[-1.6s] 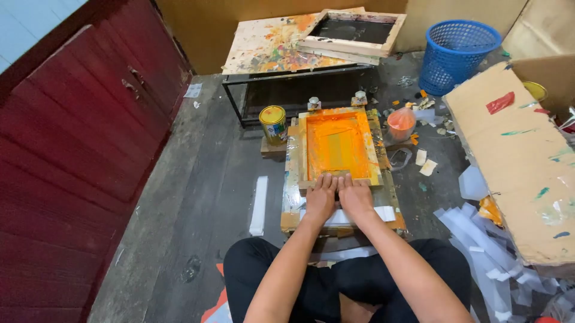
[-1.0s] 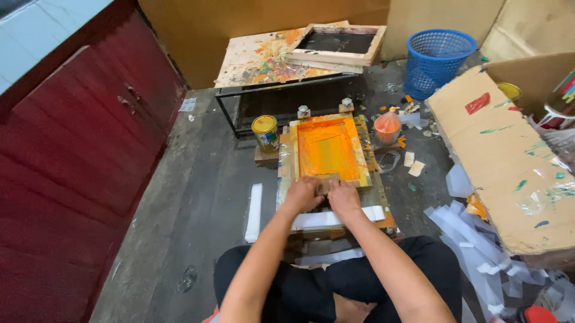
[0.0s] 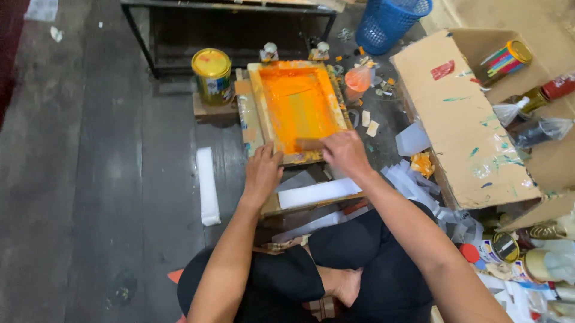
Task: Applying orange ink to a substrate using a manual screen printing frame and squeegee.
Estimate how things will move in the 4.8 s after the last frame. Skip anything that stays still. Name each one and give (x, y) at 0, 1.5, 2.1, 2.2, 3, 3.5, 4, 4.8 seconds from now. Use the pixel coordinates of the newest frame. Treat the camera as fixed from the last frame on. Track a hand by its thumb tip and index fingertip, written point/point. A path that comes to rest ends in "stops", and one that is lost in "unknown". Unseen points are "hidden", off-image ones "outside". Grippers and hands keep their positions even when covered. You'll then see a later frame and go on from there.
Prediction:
wooden squeegee: (311, 144) (339, 125) stops
translucent white strip: hidden (306, 161) (308, 178) (309, 181) (314, 222) (223, 180) (200, 174) (200, 165)
left hand: (281, 169)/(281, 154) (283, 158)/(280, 148) (281, 157)/(278, 146) (282, 158)/(278, 146) (274, 167)/(264, 166) (231, 171)/(237, 173) (204, 174)/(204, 173) (220, 186)/(191, 163)
right hand: (322, 151)/(322, 143) (318, 170)/(315, 169) (314, 165)/(316, 170) (309, 170)/(315, 173) (330, 227)/(331, 228) (213, 233)/(213, 235) (205, 221)/(202, 217) (211, 240)/(211, 231)

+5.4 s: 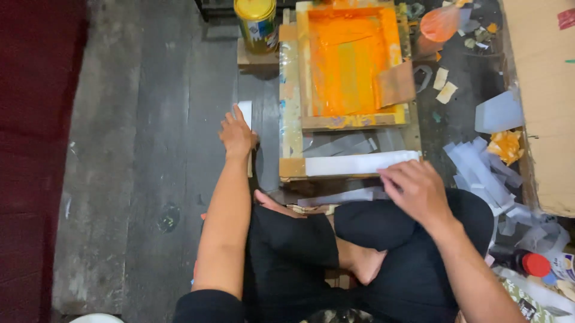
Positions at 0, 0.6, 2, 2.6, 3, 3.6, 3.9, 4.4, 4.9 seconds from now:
translucent white strip: (245, 121) (243, 138) stops
translucent white strip: hidden hidden (381, 164) (384, 162) (393, 156) (377, 160) (355, 142) (349, 131) (352, 134)
left hand: (253, 134)/(234, 107) (349, 179)/(358, 160) (356, 170)/(358, 167) (336, 156)/(334, 157) (343, 149)/(343, 146) (320, 130)/(323, 115) (323, 117)/(323, 102) (321, 122)/(323, 108) (322, 125)/(324, 109)
right hand: (384, 177)/(383, 177) (378, 174)/(379, 168) (403, 161)/(402, 162) (420, 165)/(421, 162) (431, 165)/(433, 163) (404, 190)/(398, 188) (373, 165)/(367, 160) (360, 144)/(353, 138) (357, 166)/(354, 150)

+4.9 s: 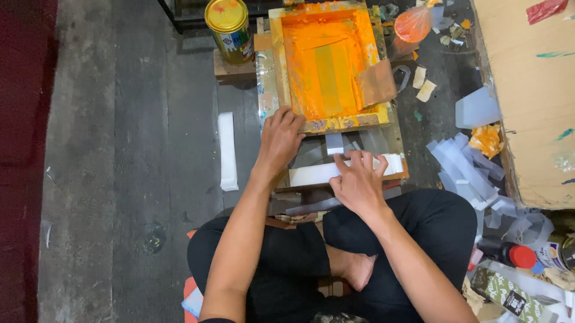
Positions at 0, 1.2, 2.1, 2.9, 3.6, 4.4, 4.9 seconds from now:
wooden squeegee: (376, 84) (376, 84) (368, 80) (325, 58) (327, 87) (339, 127) (339, 127)
left hand: (303, 136)/(304, 120) (300, 140)/(302, 125) (306, 125)/(297, 114) (318, 60)/(322, 44) (317, 91)/(322, 91) (330, 133)/(331, 129) (332, 131)/(333, 129)
right hand: (341, 177)/(337, 160) (353, 166)/(352, 145) (363, 96)/(374, 87) (336, 61)/(331, 46) (346, 90)/(335, 94) (355, 132)/(346, 132) (351, 131)/(340, 128)

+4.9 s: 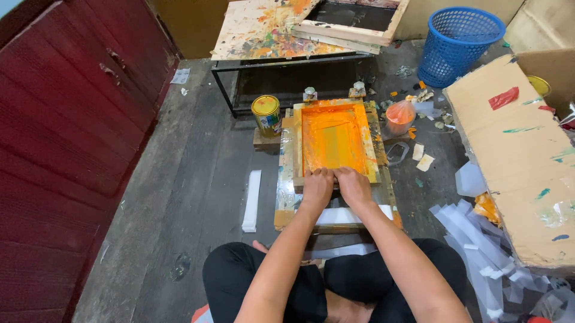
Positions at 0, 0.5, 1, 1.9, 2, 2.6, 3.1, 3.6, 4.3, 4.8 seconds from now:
wooden squeegee: (335, 176) (335, 176) (334, 174) (329, 139) (327, 129) (331, 139) (337, 173) stops
left hand: (328, 177)/(329, 176) (333, 184)/(330, 178) (332, 176)/(329, 175) (323, 142)/(327, 137) (321, 131)/(325, 124) (324, 137)/(327, 137) (327, 175)/(330, 179) (327, 180)/(331, 174) stops
right hand: (342, 178)/(334, 175) (342, 178)/(335, 177) (341, 176)/(333, 170) (337, 144)/(328, 136) (336, 133)/(328, 124) (338, 139)/(331, 136) (346, 173)/(339, 175) (345, 179)/(335, 166) stops

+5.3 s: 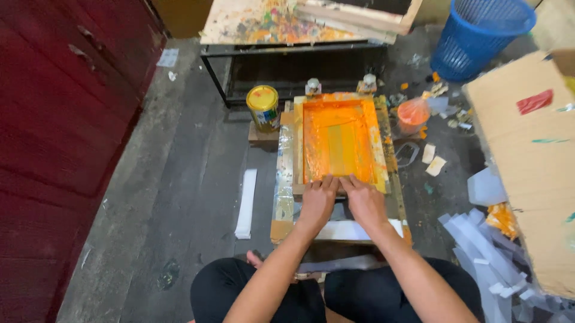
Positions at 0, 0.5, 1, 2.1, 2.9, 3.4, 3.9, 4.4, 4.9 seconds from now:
wooden squeegee: (339, 184) (336, 144) (334, 129) (338, 187) (339, 187) (337, 185) (337, 182) (335, 131) (334, 131)
left hand: (330, 188)/(335, 182) (329, 148)/(333, 142) (324, 131)/(330, 124) (331, 196)/(335, 191) (333, 197)/(335, 186) (332, 195)/(334, 181) (329, 189)/(333, 178) (325, 135)/(331, 124) (324, 133)/(329, 127)
right hand: (354, 192)/(341, 179) (350, 148)/(337, 140) (344, 131)/(334, 125) (353, 192)/(340, 182) (352, 194)/(338, 180) (349, 191)/(338, 179) (348, 189)/(339, 177) (348, 138)/(337, 126) (345, 130)/(335, 124)

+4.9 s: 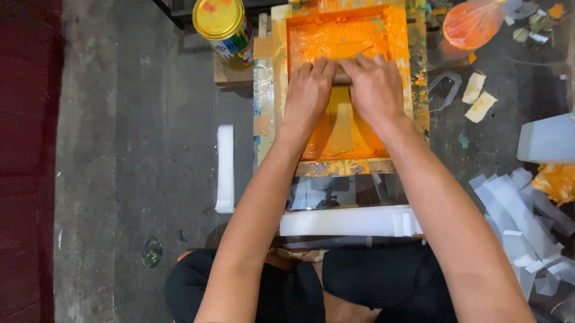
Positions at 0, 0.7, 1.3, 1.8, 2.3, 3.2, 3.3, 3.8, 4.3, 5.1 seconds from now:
wooden squeegee: (340, 74) (344, 167) (343, 177) (342, 176) (343, 169) (345, 148) (341, 123) (339, 63) (340, 119) (342, 170)
left hand: (323, 77)/(331, 66) (324, 166)/(330, 165) (334, 188)/(338, 175) (338, 192)/(338, 178) (337, 184)/(338, 164) (325, 155)/(329, 152) (324, 129)/(329, 128) (322, 71)/(329, 53) (317, 129)/(326, 124) (328, 186)/(334, 174)
right hand: (358, 71)/(341, 60) (367, 181)/(350, 179) (364, 190)/(347, 172) (362, 185)/(346, 169) (361, 185)/(345, 161) (368, 159)/(351, 148) (363, 132)/(348, 118) (359, 62)/(345, 46) (359, 128)/(348, 121) (354, 182)/(347, 155)

